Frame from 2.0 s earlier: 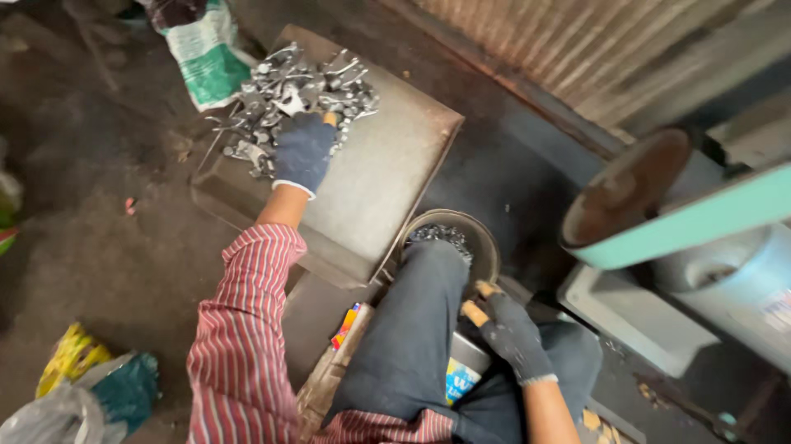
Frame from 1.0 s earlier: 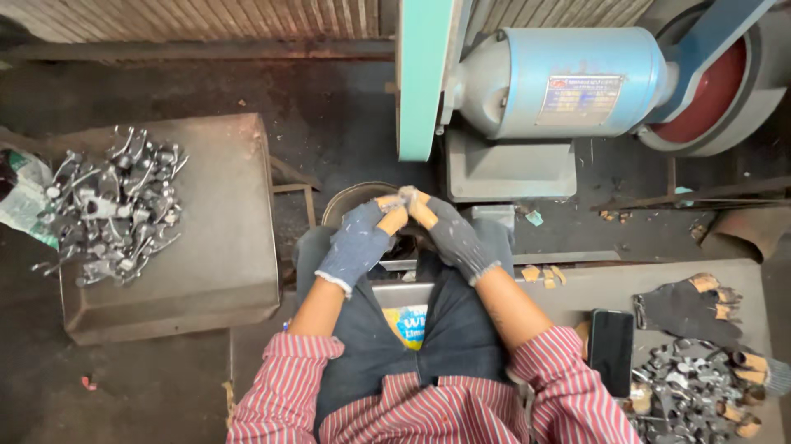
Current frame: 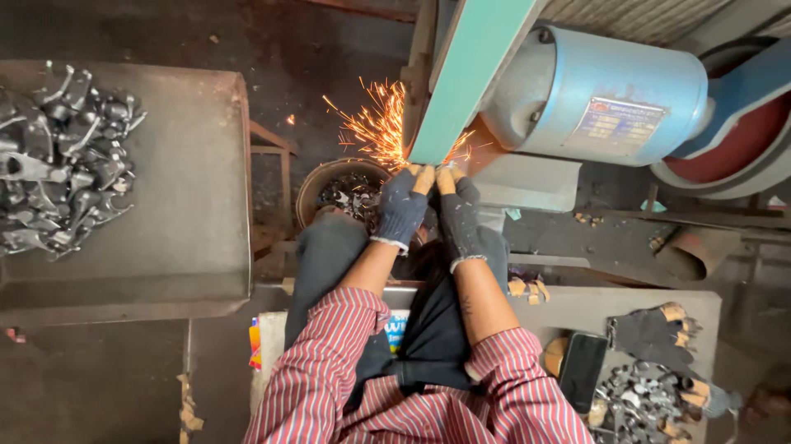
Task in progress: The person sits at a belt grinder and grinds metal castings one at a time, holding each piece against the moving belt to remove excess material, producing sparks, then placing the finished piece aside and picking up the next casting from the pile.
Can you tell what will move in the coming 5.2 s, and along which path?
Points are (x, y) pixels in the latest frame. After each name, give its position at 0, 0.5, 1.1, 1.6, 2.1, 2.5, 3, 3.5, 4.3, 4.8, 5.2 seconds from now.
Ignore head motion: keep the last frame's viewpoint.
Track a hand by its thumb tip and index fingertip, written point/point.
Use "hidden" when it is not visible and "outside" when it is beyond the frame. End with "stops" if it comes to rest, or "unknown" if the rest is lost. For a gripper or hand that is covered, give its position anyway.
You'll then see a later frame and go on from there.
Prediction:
forked metal casting: (433, 168) (428, 193) (421, 169) (424, 173) (416, 167) (435, 170) (443, 172) (428, 205) (421, 215) (420, 244) (414, 181)
left hand: (427, 173)/(426, 169) (423, 210)/(424, 194) (417, 183)/(414, 174) (413, 186)/(422, 181) (410, 171)/(412, 168) (430, 173)/(429, 171) (438, 185)/(437, 179) (427, 225)/(430, 191) (417, 216)/(430, 188) (431, 274)/(435, 230) (420, 179)/(427, 178)
right hand: (441, 171)/(431, 171) (427, 202)/(441, 178) (422, 173)/(414, 173) (420, 181)/(418, 181) (425, 172)/(420, 177) (445, 173)/(436, 170) (455, 188)/(451, 183) (421, 228)/(429, 193) (417, 226)/(416, 206) (425, 260)/(427, 235) (406, 193)/(402, 183)

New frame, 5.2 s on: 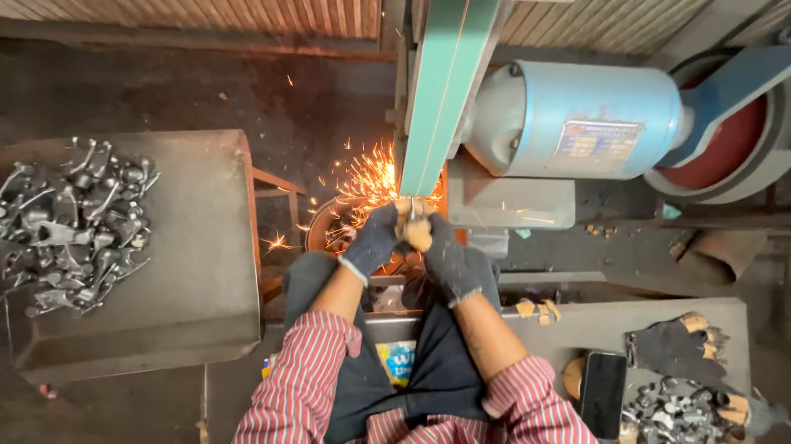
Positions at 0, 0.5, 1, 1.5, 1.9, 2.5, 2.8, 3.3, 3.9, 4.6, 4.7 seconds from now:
forked metal casting: (412, 212) (413, 220) (408, 200) (445, 207) (449, 198) hidden hidden hidden hidden hidden hidden
forked metal casting: hidden hidden hidden hidden hidden (266, 227) (419, 260) (401, 195) (416, 197) (429, 217) (424, 201)
left hand: (417, 210)/(424, 208) (419, 240)/(421, 215) (400, 215)/(401, 207) (446, 225)/(439, 221) (400, 227)/(390, 208) (273, 234)/(260, 216) (408, 273)/(400, 254) (404, 199)/(398, 193) (409, 201)/(408, 199) (419, 238)/(421, 223) (411, 224)/(415, 213)
right hand: (404, 224)/(400, 215) (410, 245)/(410, 221) (412, 211)/(406, 212) (457, 201)/(447, 201) (464, 191)/(458, 185) (360, 289)/(369, 251) (432, 254)/(420, 242) (407, 194)/(390, 199) (425, 200)/(416, 198) (425, 222)/(429, 205) (418, 212)/(414, 205)

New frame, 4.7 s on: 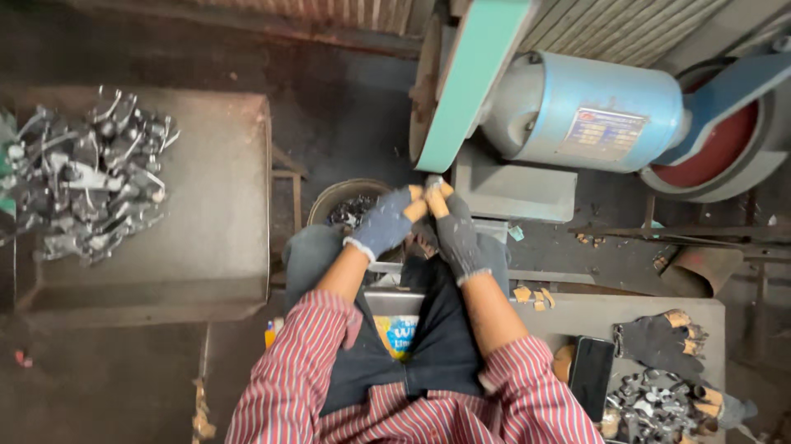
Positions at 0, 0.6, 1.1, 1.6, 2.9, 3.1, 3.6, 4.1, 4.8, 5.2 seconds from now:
forked metal casting: (434, 184) (420, 185) (431, 181) (430, 183) (426, 192) (425, 187) (425, 225) (425, 245) (420, 205) (426, 224)
left hand: (421, 203)/(424, 194) (422, 193)/(415, 189) (419, 197)/(427, 191) (426, 189)/(420, 185) (432, 204)/(442, 194) (429, 199)/(435, 195) (424, 238)/(433, 201) (433, 270)/(432, 220) (426, 214)/(432, 197) (436, 247)/(442, 206)
right hand: (427, 193)/(423, 188) (434, 178)/(412, 181) (424, 186)/(421, 187) (435, 185)/(428, 186) (424, 209)/(421, 187) (412, 194)/(409, 196) (419, 235)/(423, 193) (436, 268)/(433, 237) (413, 207)/(409, 196) (435, 223)/(433, 211)

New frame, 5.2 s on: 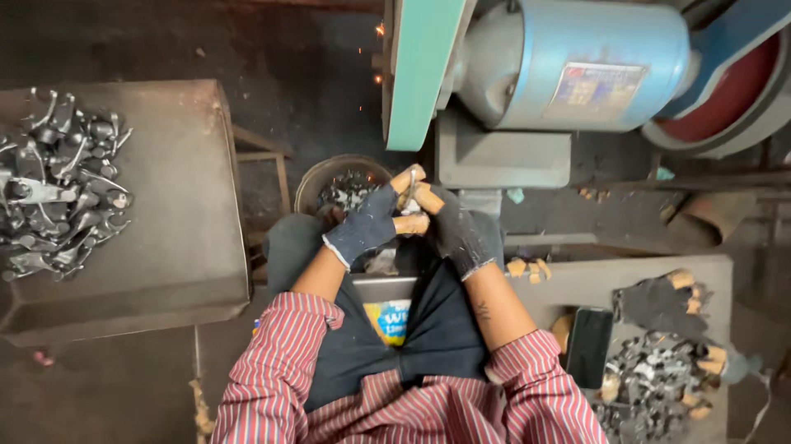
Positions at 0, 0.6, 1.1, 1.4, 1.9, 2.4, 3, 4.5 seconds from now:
forked metal casting: (409, 201) (424, 154) (448, 141) (348, 210) hidden hidden hidden hidden
forked metal casting: hidden hidden hidden hidden (339, 210) (396, 178) (422, 155) (409, 154)
left hand: (419, 226)/(423, 181) (420, 162)/(418, 165) (438, 171)/(431, 163) (143, 167)/(129, 156) (330, 222)/(320, 204) (390, 200)/(386, 201) (414, 156)/(418, 157) (408, 168)/(405, 163)
right hand: (418, 200)/(415, 187) (428, 166)/(421, 167) (451, 140)/(437, 136) (404, 203)/(401, 189) (361, 242)/(372, 201) (405, 180)/(383, 186) (427, 159)/(419, 163) (410, 158)/(406, 163)

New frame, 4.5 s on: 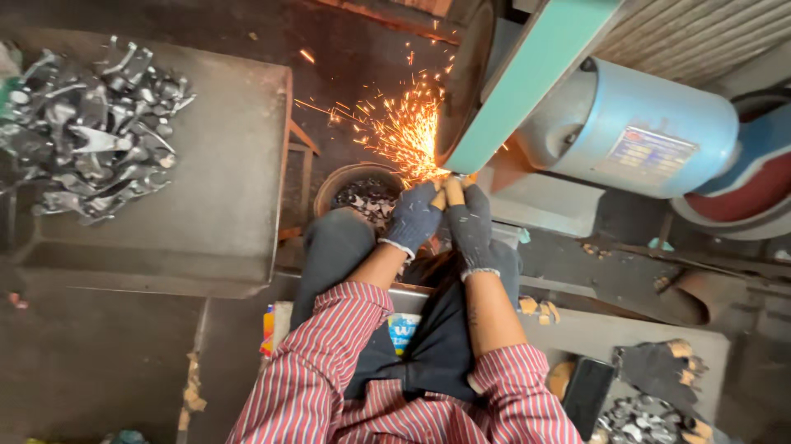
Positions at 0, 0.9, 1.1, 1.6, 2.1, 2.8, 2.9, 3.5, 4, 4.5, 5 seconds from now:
forked metal casting: (450, 178) (443, 174) (452, 176) (469, 182) (445, 210) (443, 187) (443, 211) (443, 251) (444, 192) (444, 222) (441, 177)
left hand: (446, 190)/(442, 185) (436, 180)/(437, 176) (448, 178)/(446, 178) (465, 187)/(460, 187) (444, 238)/(440, 208) (440, 197)/(448, 187) (442, 199)/(449, 192) (456, 281)/(455, 238) (445, 182)/(457, 186) (448, 248)/(464, 210) (433, 180)/(432, 178)
right hand: (451, 181)/(444, 186) (449, 181)/(441, 182) (461, 182)/(451, 182) (480, 186)/(469, 184) (447, 230)/(458, 221) (439, 196)/(429, 191) (441, 198)/(428, 194) (461, 253)/(438, 241) (438, 209)/(434, 187) (440, 234)/(445, 206) (441, 184)/(433, 185)

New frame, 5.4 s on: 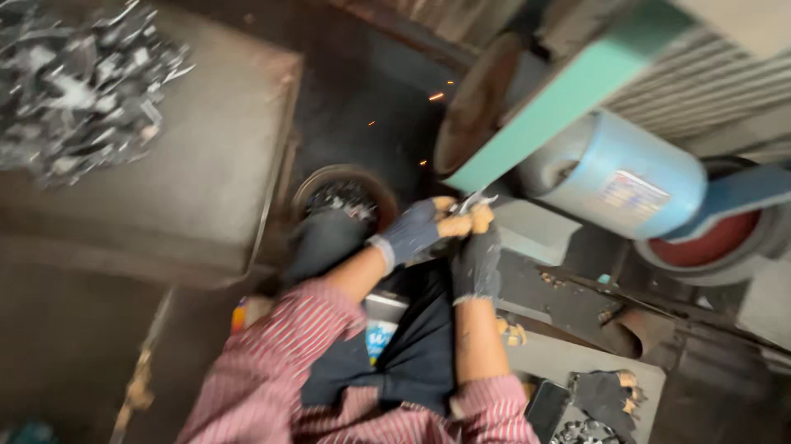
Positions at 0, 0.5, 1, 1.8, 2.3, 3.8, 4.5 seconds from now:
forked metal casting: (471, 203) (403, 217) hidden hidden hidden hidden hidden
forked metal casting: hidden hidden hidden (422, 185) (448, 198) (437, 194) (436, 191)
left hand: (465, 224)/(468, 214) (291, 155)/(287, 142) (342, 225)/(341, 220) (422, 194)/(416, 190) (440, 197)/(441, 195) (428, 204)/(423, 201) (430, 214)/(437, 202)
right hand: (477, 206)/(470, 198) (465, 222)/(464, 212) (368, 245)/(386, 215) (431, 183)/(413, 181) (451, 199)/(440, 198) (436, 199)/(432, 203) (432, 195)/(430, 196)

